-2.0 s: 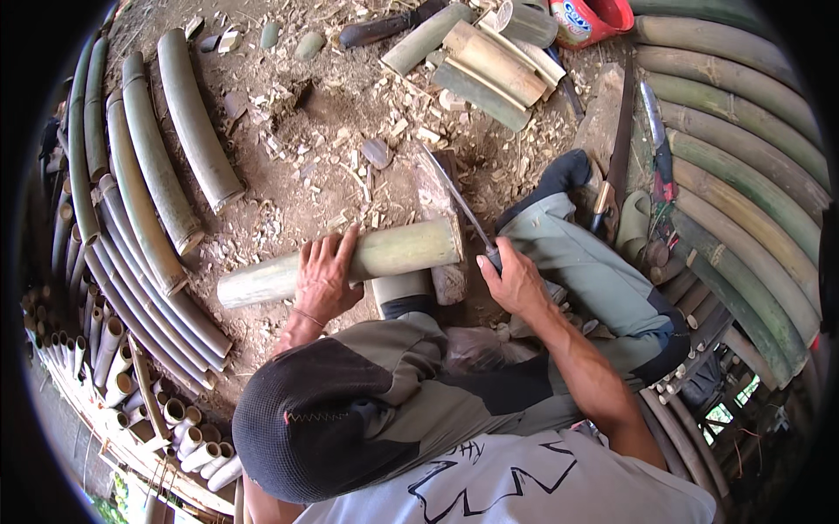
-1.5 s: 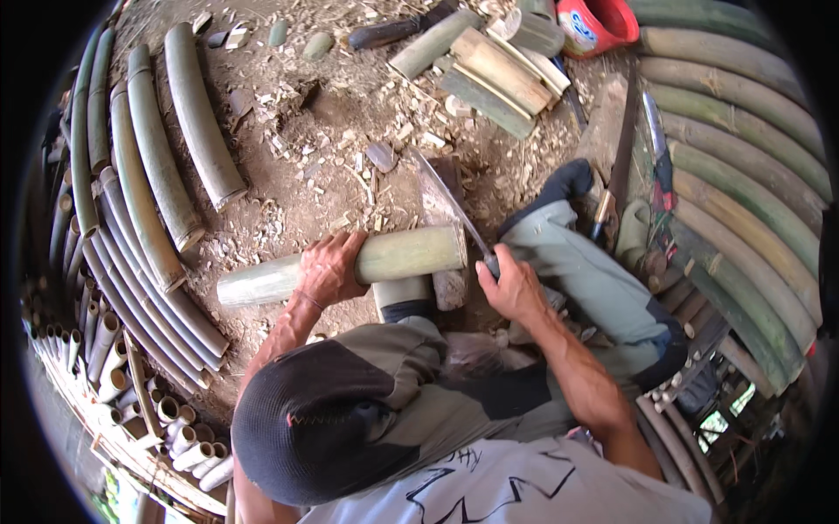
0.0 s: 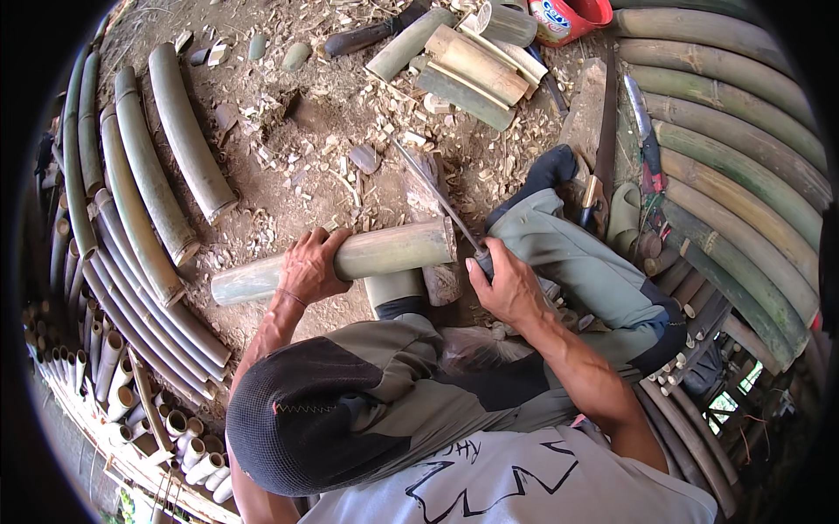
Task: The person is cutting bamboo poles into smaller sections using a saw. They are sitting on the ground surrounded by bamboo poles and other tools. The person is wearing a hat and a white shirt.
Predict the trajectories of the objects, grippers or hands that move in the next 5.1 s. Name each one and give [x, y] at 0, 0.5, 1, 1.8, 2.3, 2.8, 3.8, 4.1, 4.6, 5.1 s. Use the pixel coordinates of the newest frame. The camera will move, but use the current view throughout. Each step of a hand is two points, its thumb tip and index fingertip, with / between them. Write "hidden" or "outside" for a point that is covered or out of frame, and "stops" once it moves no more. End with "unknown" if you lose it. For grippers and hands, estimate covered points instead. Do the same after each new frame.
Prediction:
machete with dark handle: [450, 211] [440, 175] [460, 212] [450, 214] [439, 194] [455, 215] [440, 177] [443, 196] [472, 166] [442, 172]

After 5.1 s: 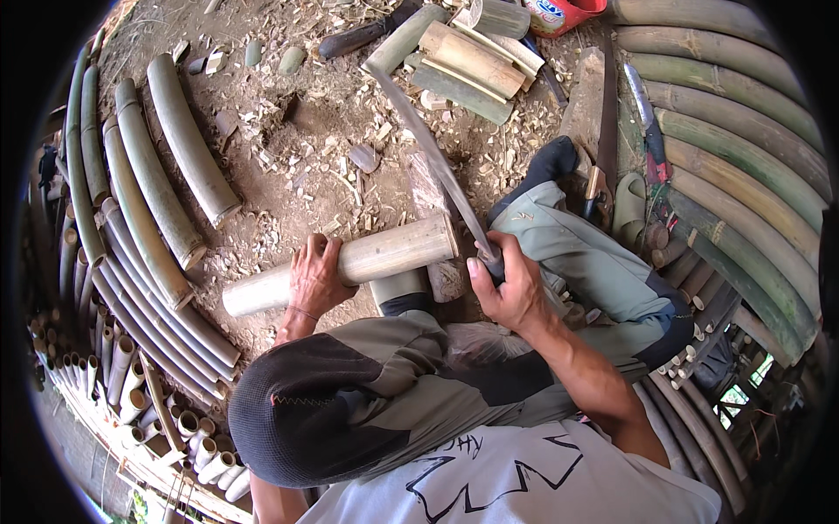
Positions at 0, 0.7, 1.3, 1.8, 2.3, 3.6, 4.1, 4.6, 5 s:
machete with dark handle: [442, 169] [445, 180] [525, 162] [506, 193] [499, 192] [441, 173] [459, 217] [453, 201] [465, 211]
thick bamboo section: [341, 265] [339, 266] [334, 258] [246, 80] stops
thick bamboo section: [185, 140] [185, 140] [185, 140] [187, 138] [296, 318] [343, 265] stops
left hand: [351, 285]/[339, 242] [353, 283]/[343, 243] [321, 296]/[296, 250] [226, 167]/[199, 182] [312, 322]/[282, 314] [390, 274]/[385, 229] [390, 258]/[388, 229] [388, 253]/[387, 227] [391, 278]/[386, 221]
right hand: [470, 263]/[483, 241] [466, 259]/[481, 239] [534, 246]/[538, 249] [518, 259]/[520, 261] [512, 257]/[521, 250] [471, 268]/[486, 244] [477, 269]/[492, 250] [473, 263]/[488, 250] [481, 260]/[496, 252]

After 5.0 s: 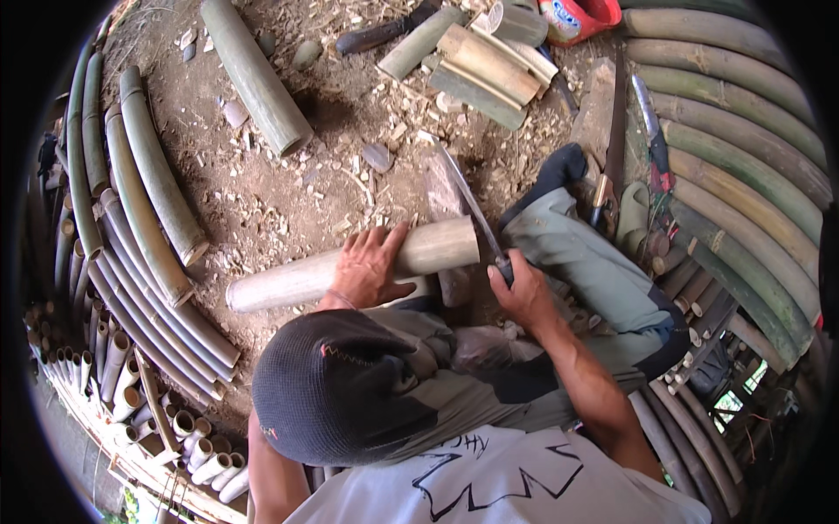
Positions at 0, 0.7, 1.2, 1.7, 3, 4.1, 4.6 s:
machete with dark handle: [477, 215] [474, 215] [485, 167] [472, 215] [479, 209] [473, 208] [476, 172]
left hand: [401, 280]/[397, 222] [392, 277]/[390, 227] [394, 278]/[391, 228] [396, 275]/[395, 225] [376, 272]/[382, 223] [378, 262]/[375, 226] [375, 260]/[373, 231]
right hand: [493, 264]/[507, 256] [486, 256]/[499, 243] [487, 267]/[502, 246] [491, 265]/[505, 250] [497, 264]/[509, 248] [489, 261]/[502, 247] [488, 260]/[503, 238]

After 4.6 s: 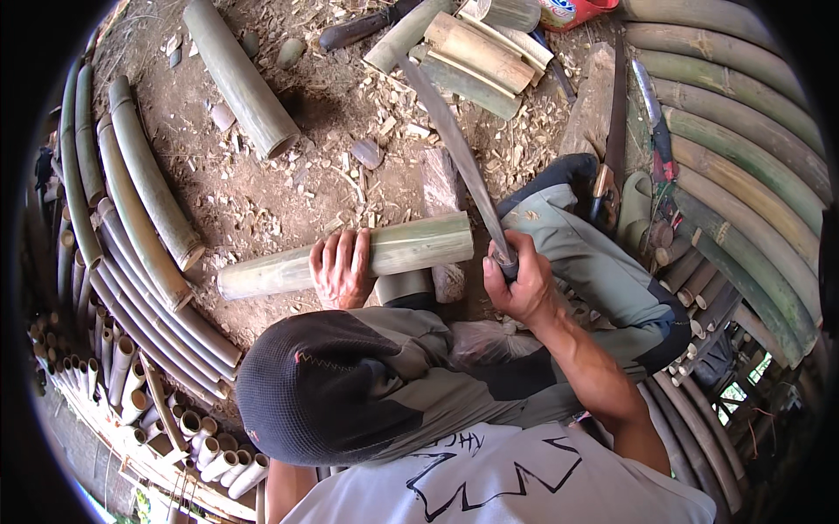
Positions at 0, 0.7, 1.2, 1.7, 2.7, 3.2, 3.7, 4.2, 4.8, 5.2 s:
machete with dark handle: [467, 165] [449, 206] [461, 203] [448, 165] [458, 158] [459, 210] [461, 205] [470, 166] [470, 209] [462, 206]
left hand: [368, 257]/[364, 228] [352, 269]/[363, 221] [353, 270]/[365, 222] [355, 264]/[361, 222] [360, 270]/[362, 221] [358, 271]/[361, 224] [358, 264]/[356, 228] [363, 279]/[354, 225] [366, 272]/[354, 234] [361, 266]/[349, 240]
right hand: [481, 257]/[497, 233] [482, 260]/[495, 240] [482, 262]/[495, 245] [476, 262]/[491, 237] [485, 268]/[500, 242] [486, 264]/[501, 244] [489, 257]/[502, 237] [485, 269]/[501, 247] [491, 265]/[506, 256] [488, 264]/[502, 247]

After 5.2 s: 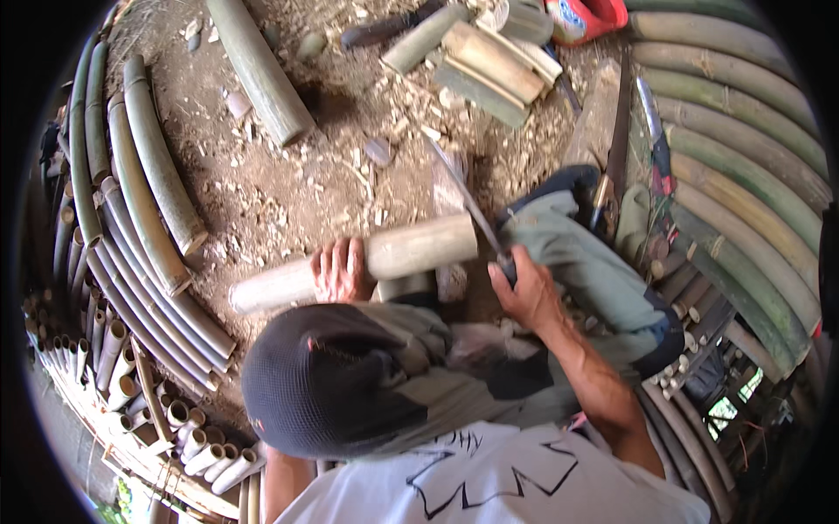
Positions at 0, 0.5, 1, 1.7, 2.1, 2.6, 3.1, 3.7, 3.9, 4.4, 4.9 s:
machete with dark handle: [473, 210] [485, 178] [486, 221] [472, 222] [472, 225] [486, 221] [451, 207] [518, 203] [503, 210] [499, 209] [474, 208]
thick bamboo section: [353, 265] [358, 264] [362, 264] [358, 267] [356, 259] [374, 252] [356, 257] [357, 237] [193, 205] [352, 247] [356, 260]
left hand: [370, 261]/[361, 235] [371, 262]/[361, 238] [372, 263]/[362, 237] [372, 264]/[363, 238] [369, 262]/[361, 235] [366, 260]/[363, 225] [370, 276]/[371, 228] [354, 264]/[342, 210] [222, 219]/[193, 186] [296, 250]/[304, 249] [389, 282]/[386, 228]
right hand: [494, 266]/[508, 252] [489, 274]/[507, 255] [493, 269]/[509, 258] [489, 273]/[506, 263] [488, 270]/[503, 263] [491, 257]/[507, 251] [485, 271]/[501, 251] [514, 261]/[530, 246] [511, 251]/[526, 242] [509, 271]/[522, 249] [496, 268]/[511, 243]

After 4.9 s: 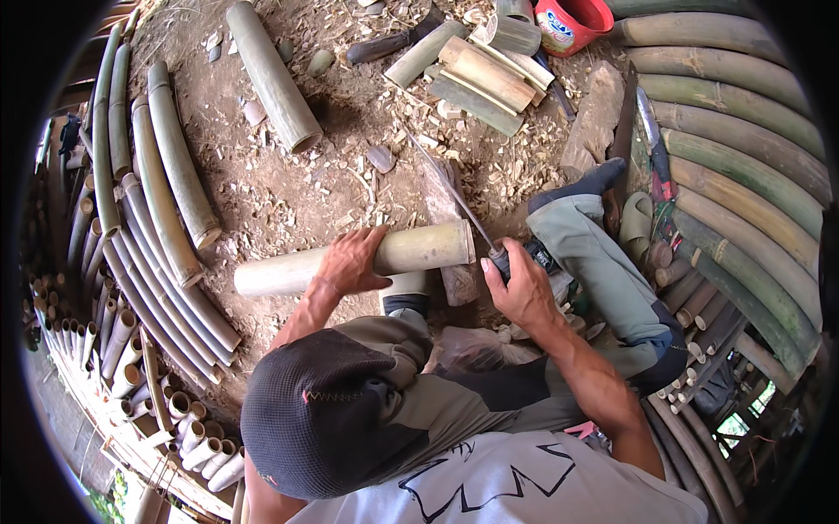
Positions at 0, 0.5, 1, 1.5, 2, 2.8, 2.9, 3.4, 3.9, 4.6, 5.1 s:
machete with dark handle: [464, 207] [456, 182] [461, 216] [467, 215] [463, 167] [457, 164] [462, 211] [473, 217] [454, 177] [463, 181] [481, 214]
left hand: [386, 282]/[384, 230] [387, 273]/[385, 236] [386, 269]/[385, 231] [386, 267]/[382, 231] [385, 269]/[381, 232] [379, 274]/[382, 231] [379, 273]/[382, 231] [383, 274]/[381, 234] [380, 270]/[379, 232] [377, 268]/[378, 232] [370, 283]/[375, 230]

